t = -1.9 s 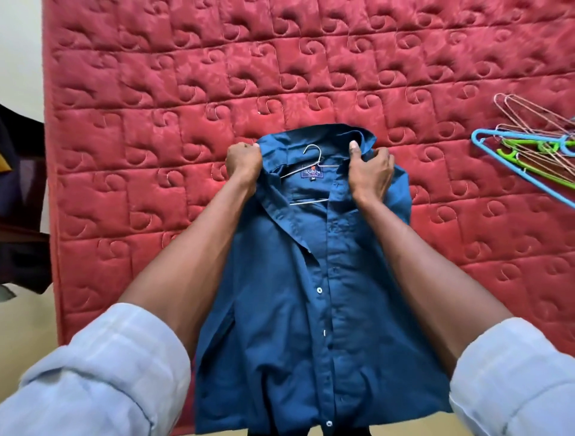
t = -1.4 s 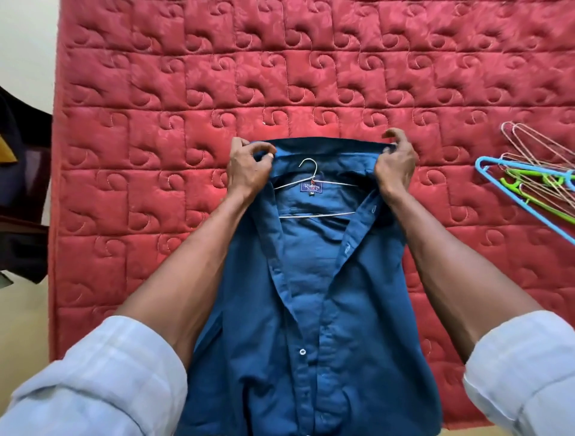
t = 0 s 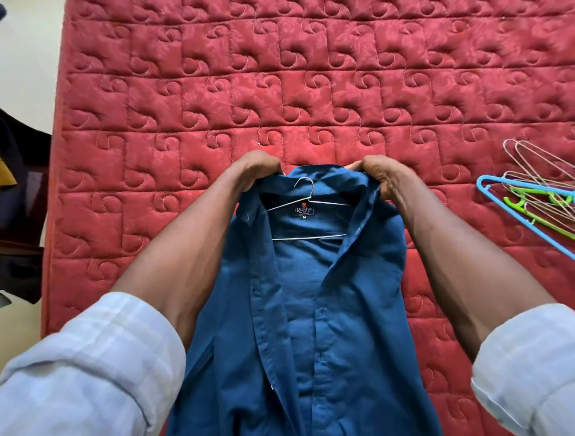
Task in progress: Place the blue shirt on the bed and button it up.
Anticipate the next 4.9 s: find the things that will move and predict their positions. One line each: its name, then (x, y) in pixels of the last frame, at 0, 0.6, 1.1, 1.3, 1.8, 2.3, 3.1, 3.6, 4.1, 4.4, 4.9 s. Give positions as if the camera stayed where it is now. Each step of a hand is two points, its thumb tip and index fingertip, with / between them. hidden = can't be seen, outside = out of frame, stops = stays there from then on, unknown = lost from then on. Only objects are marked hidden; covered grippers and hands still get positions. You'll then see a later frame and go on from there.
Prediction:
blue button-up shirt: (305, 310) (305, 314) (309, 324) (311, 329) (306, 326) stops
left hand: (281, 174)/(277, 175) (275, 179)/(270, 177) (282, 174)/(282, 168) (270, 178)/(275, 180) (290, 282)/(288, 284) (284, 265)/(287, 261) (295, 255)/(294, 262) (301, 258)/(304, 260) (301, 255)/(305, 256) (299, 254)/(303, 257) (296, 252)/(300, 258)
right hand: (354, 180)/(341, 179) (342, 185)/(348, 178) (330, 166)/(340, 163) (361, 171)/(361, 177) (317, 285)/(330, 286) (314, 271)/(317, 276) (309, 259)/(312, 263) (306, 263)/(306, 253) (311, 262)/(307, 257) (302, 262)/(304, 260) (304, 262)/(303, 263)

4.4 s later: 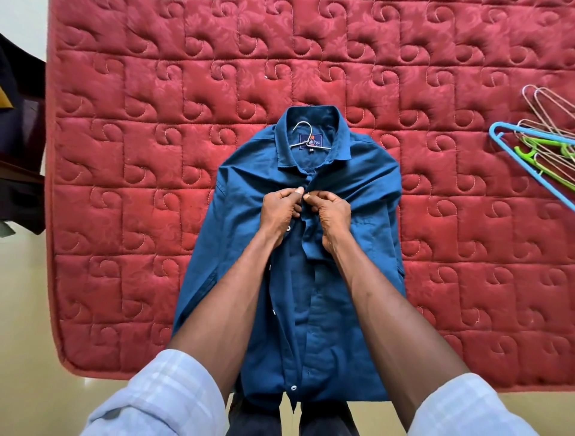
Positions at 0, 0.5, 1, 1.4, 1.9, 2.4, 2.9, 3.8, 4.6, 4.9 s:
left hand: (302, 192)/(306, 196) (299, 191)/(303, 197) (275, 210)/(277, 210) (286, 235)/(288, 230) (291, 222)/(291, 230) (299, 230)/(300, 230) (302, 228)/(303, 229) (296, 231)/(301, 235) (282, 229)/(272, 235) (274, 277)/(274, 275)
right hand: (305, 200)/(307, 197) (307, 201)/(306, 200) (323, 207)/(322, 206) (294, 245)/(304, 239) (306, 233)/(303, 231) (305, 233)/(305, 225) (310, 231)/(306, 230) (308, 237)/(304, 233) (329, 240)/(328, 236) (319, 283)/(322, 283)

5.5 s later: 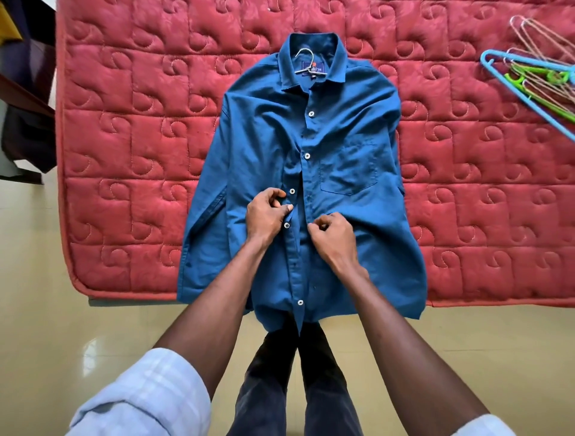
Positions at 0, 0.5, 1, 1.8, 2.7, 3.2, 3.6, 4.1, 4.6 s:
left hand: (291, 207)/(285, 198) (291, 190)/(291, 191) (304, 199)/(307, 200) (305, 200)/(308, 197) (301, 200)/(305, 202) (301, 192)/(299, 194) (287, 236)/(283, 247) (304, 283)/(303, 280) (302, 244)/(302, 238)
right hand: (312, 225)/(312, 229) (306, 203)/(311, 199) (310, 201)/(308, 199) (312, 202)/(305, 198) (306, 206)/(305, 203) (311, 199)/(312, 198) (330, 233)/(337, 246) (313, 250)/(331, 245) (318, 270)/(324, 275)

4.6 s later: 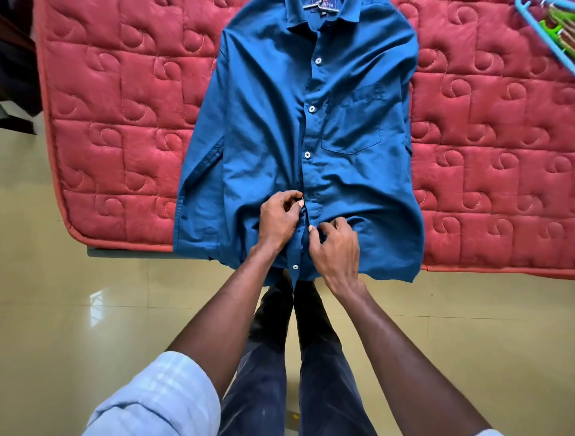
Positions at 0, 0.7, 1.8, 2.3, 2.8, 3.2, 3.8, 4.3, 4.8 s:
blue button-up shirt: (307, 142) (306, 140) (307, 139) (307, 140) (307, 140) (308, 141) (308, 144) (310, 167) (305, 173)
left hand: (300, 202)/(301, 196) (305, 198)/(303, 201) (304, 200)/(310, 200) (304, 192)/(307, 199) (308, 199)/(307, 199) (307, 197)/(306, 199) (302, 197)/(303, 201) (276, 257)/(278, 253) (294, 270)/(291, 264)
right hand: (315, 229)/(321, 234) (319, 202)/(315, 196) (317, 199)/(311, 197) (308, 201)/(313, 199) (308, 202)/(309, 204) (309, 198)/(310, 202) (312, 198)/(311, 202) (321, 265)/(323, 281) (326, 261)/(328, 269)

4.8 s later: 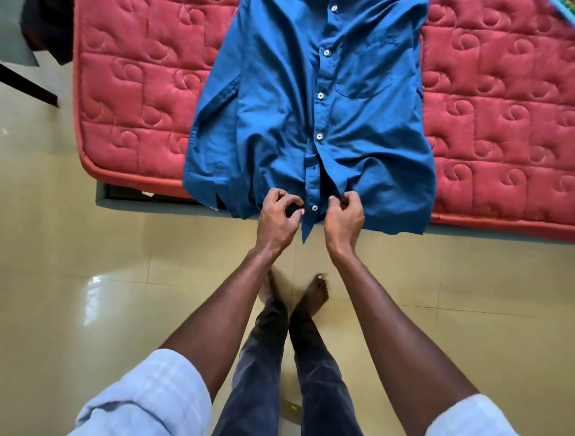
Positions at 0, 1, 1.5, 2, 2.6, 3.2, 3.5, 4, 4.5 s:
blue button-up shirt: (319, 101) (320, 104) (319, 107) (320, 107) (319, 107) (319, 104) (321, 102) (323, 93) (321, 87)
left hand: (302, 210)/(300, 204) (312, 207)/(309, 207) (319, 213)/(313, 212) (314, 209)/(318, 212) (313, 208)/(311, 214) (312, 208)/(318, 216) (313, 205)/(315, 212) (298, 166)/(295, 157) (302, 27)/(301, 13)
right hand: (335, 197)/(338, 205) (336, 213)/(334, 209) (326, 214)/(324, 209) (324, 218)/(321, 214) (325, 216)/(319, 217) (321, 211)/(320, 213) (323, 212)/(321, 214) (350, 155)/(351, 153) (357, 42)/(355, 23)

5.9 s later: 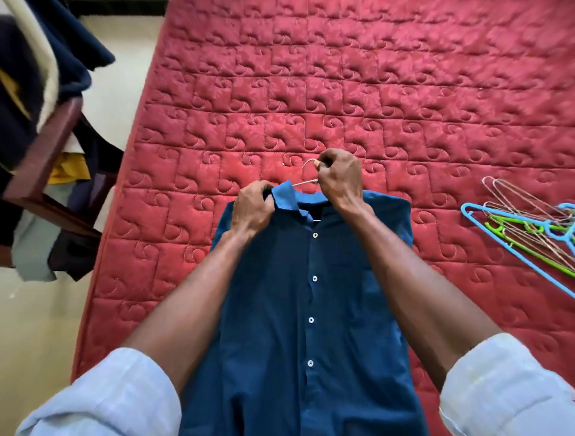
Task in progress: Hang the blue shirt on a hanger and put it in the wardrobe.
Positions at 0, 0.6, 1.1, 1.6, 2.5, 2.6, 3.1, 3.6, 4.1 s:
blue button-up shirt: (312, 315) outside hidden hidden hidden hidden hidden hidden hidden
thin wire hanger: (314, 179) outside hidden hidden hidden hidden hidden hidden hidden
left hand: (271, 194)/(274, 191) outside unknown
right hand: (318, 164)/(316, 167) outside unknown

